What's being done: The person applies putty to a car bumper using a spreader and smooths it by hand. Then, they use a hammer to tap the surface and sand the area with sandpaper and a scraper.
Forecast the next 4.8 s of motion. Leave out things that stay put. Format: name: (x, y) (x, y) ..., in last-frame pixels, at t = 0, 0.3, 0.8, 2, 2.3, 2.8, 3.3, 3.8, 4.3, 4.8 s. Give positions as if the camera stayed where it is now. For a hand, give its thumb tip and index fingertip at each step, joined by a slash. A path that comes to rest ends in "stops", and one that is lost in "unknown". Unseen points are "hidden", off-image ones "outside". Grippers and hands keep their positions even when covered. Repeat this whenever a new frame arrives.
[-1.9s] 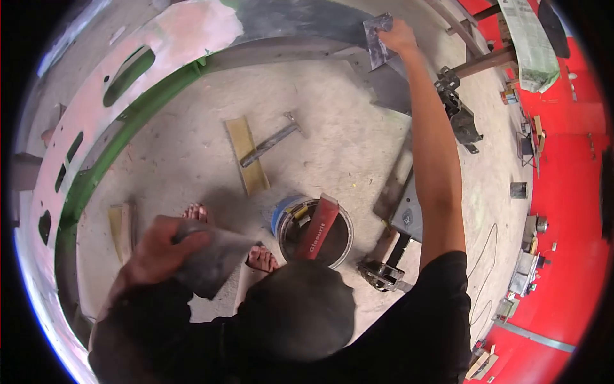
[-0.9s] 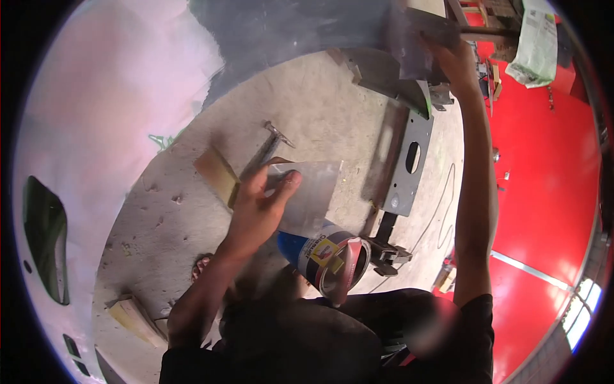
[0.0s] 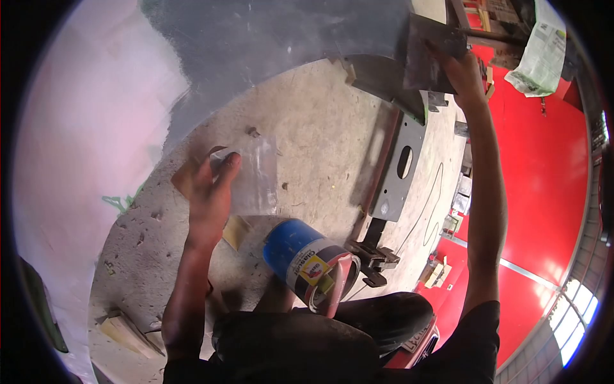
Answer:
dark metal putty plate: (434, 54) (449, 31) (430, 26) (440, 78) (430, 50) (427, 46) (436, 45) (424, 134) (374, 238) (253, 256)
light metal putty spreader: (247, 178) (251, 177) (252, 176) (268, 177) (259, 179) (261, 180) (258, 178) (253, 208) (350, 283) (257, 293)
left hand: (235, 157)/(236, 154) (241, 157)/(240, 152) (240, 158)/(239, 152) (257, 158)/(254, 151) (248, 160)/(242, 153) (250, 161)/(246, 153) (248, 159)/(246, 154) (246, 197)/(242, 185) (367, 241)/(357, 208) (254, 273)/(229, 234)
right hand: (428, 46)/(428, 43) (439, 19)/(437, 17) (426, 11)/(430, 7) (437, 71)/(439, 69) (429, 30)/(436, 30) (418, 30)/(423, 27) (425, 33)/(433, 33) (424, 128)/(424, 128) (421, 238)/(407, 199) (342, 323)/(365, 287)

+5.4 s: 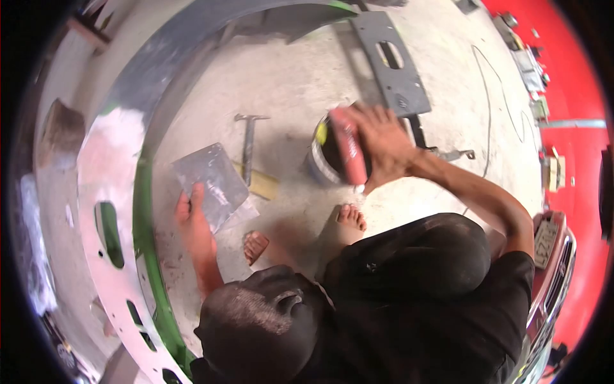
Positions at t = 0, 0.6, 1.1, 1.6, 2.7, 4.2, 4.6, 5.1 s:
dark metal putty plate: (211, 184) (187, 207) (237, 157) (217, 141) (181, 139) (183, 282) (190, 274) (189, 277)
light metal putty spreader: (243, 213) (217, 225) (226, 134) (231, 179) hidden (265, 337) (319, 364) outside
blue putty can with red hardener tube: (342, 149) (345, 69) (332, 74) stops
left hand: (195, 185)/(199, 180) (177, 208)/(183, 206) (220, 152)/(220, 156) (183, 177)/(189, 170) (228, 208)/(237, 199) (277, 343)/(257, 327) (321, 375)/(311, 371) outside
right hand: (364, 186)/(347, 108) (350, 63)/(338, 21) (235, 144)/(239, 150) (206, 131)/(210, 135) (171, 136)/(182, 140) (164, 284)/(178, 275) (172, 274)/(186, 267) (169, 279)/(183, 270)

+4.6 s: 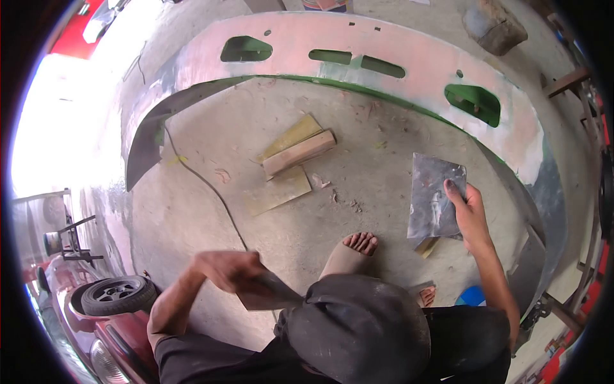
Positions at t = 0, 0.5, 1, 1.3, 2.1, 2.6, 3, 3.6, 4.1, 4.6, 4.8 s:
dark metal putty plate: (437, 197) (444, 203) (455, 190) (446, 194) (443, 194) (440, 194) (464, 155) (500, 163) (494, 165) (485, 162) (484, 160)
light metal putty spreader: (268, 290) (241, 73) (235, 77) (240, 78) (251, 82) (245, 82) (400, 199) (266, 83) (263, 57) (269, 61) (271, 61)
left hand: (250, 289)/(254, 275) (240, 63)/(240, 66) (235, 67)/(234, 62) (242, 67)/(239, 60) (248, 71)/(246, 63) (247, 72)/(244, 65) (408, 208)/(415, 192) (263, 94)/(261, 92) (255, 62)/(259, 50) (259, 65)/(265, 52) (262, 66)/(268, 53)
right hand: (449, 180)/(442, 193) (458, 187)/(447, 194) (473, 173)/(461, 182) (460, 179)/(450, 187) (458, 177)/(447, 185) (454, 177)/(444, 187) (485, 154)/(463, 146) (526, 166)/(514, 153) (518, 164)/(506, 156) (511, 160)/(497, 148) (510, 159)/(496, 148)

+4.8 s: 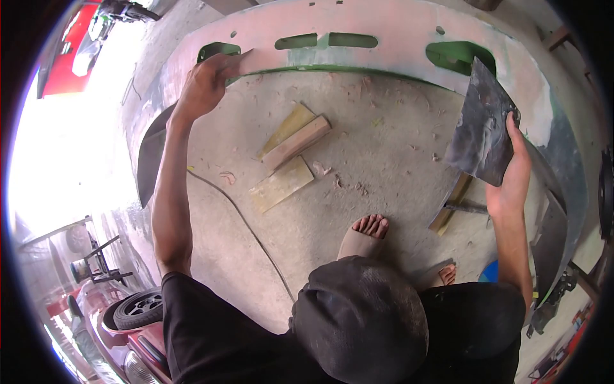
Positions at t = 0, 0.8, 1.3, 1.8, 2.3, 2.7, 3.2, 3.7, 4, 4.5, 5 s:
dark metal putty plate: (483, 123) (493, 106) (537, 120) (477, 116) (488, 113) (484, 122) (511, 118) (518, 122) (520, 122) (538, 117) (547, 131)
light metal putty spreader: (236, 62) (406, 187) (445, 250) (455, 201) (430, 206) (450, 204) (382, 28) (385, 40) (389, 48) (445, 169) (458, 229)
left hand: (228, 69)/(231, 55) (410, 191)/(424, 175) (431, 247)/(468, 228) (450, 211)/(469, 184) (425, 200)/(437, 175) (438, 216)/(460, 197) (368, 30)/(373, 22) (374, 43)/(375, 38) (377, 49)/(380, 43) (450, 178)/(457, 154) (452, 240)/(474, 225)
right hand: (512, 118)/(495, 107) (525, 130)/(497, 106) (559, 141)/(542, 129) (514, 124)/(488, 116) (523, 125)/(503, 110) (528, 130)/(507, 113) (548, 133)/(530, 117) (551, 133)/(533, 116) (553, 135)/(537, 116) (566, 150)/(540, 114) (570, 147)/(560, 128)

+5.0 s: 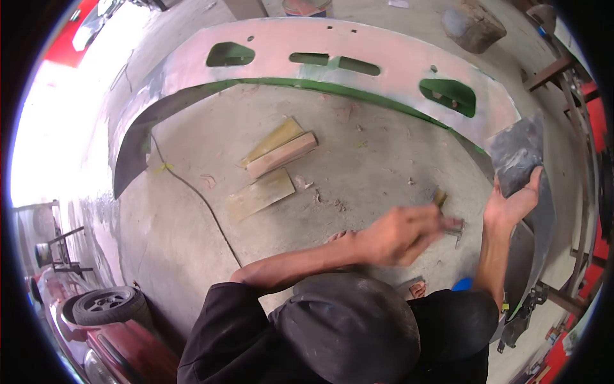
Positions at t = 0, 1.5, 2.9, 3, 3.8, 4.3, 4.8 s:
dark metal putty plate: (516, 154) (521, 163) (554, 223) (550, 218) (533, 189) (549, 204) (542, 205)
light metal putty spreader: (441, 227) (499, 223) (520, 275) (518, 273) (507, 248) (520, 258) (513, 260)
left hand: (437, 237)/(455, 222) (217, 39)/(194, 34) (527, 126)/(517, 110) (509, 101)/(497, 89) (452, 64)/(440, 47) (301, 13)/(301, 12) (299, 13)/(302, 15)
right hand: (536, 164)/(528, 151) (543, 169)/(532, 161) (571, 238)/(561, 228) (567, 232)/(558, 224) (555, 195)/(546, 185) (567, 213)/(556, 209) (562, 215)/(551, 207)

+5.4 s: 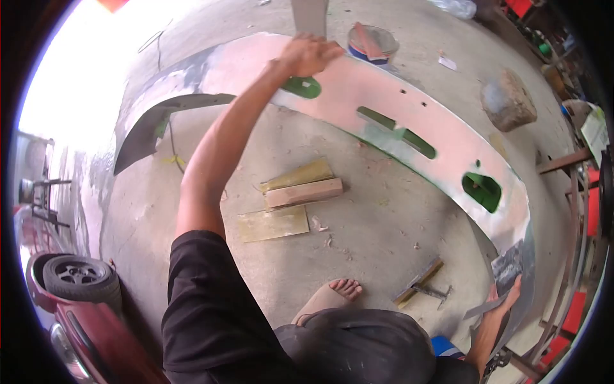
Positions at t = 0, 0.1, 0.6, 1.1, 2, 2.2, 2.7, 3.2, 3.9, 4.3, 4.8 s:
dark metal putty plate: (508, 268) (510, 270) (513, 264) (521, 273) (551, 292) (548, 294) hidden hidden (501, 264) (482, 267) (457, 274)
light metal putty spreader: (485, 307) (487, 309) (479, 326) (495, 317) (527, 330) (522, 335) (514, 357) (512, 364) (493, 344) (473, 323) (458, 324)
left hand: (337, 55)/(338, 48) (291, 42)/(290, 29) (255, 67)/(251, 45) (161, 90)/(149, 99) (210, 88)/(196, 71) (249, 120)/(251, 86) (284, 137)/(288, 113) (301, 138)/(306, 114) (476, 275)/(477, 266) (467, 259)/(458, 261) (440, 270)/(422, 279)
right hand: (521, 276)/(514, 273) (524, 275)/(517, 273) (529, 269)/(525, 268) (532, 289)/(531, 279) (555, 306)/(557, 300) (550, 311)/(550, 305) (541, 332)/(540, 325) (538, 321)/(536, 316) (527, 261)/(506, 257) (510, 262)/(491, 284) (491, 264)/(473, 285)

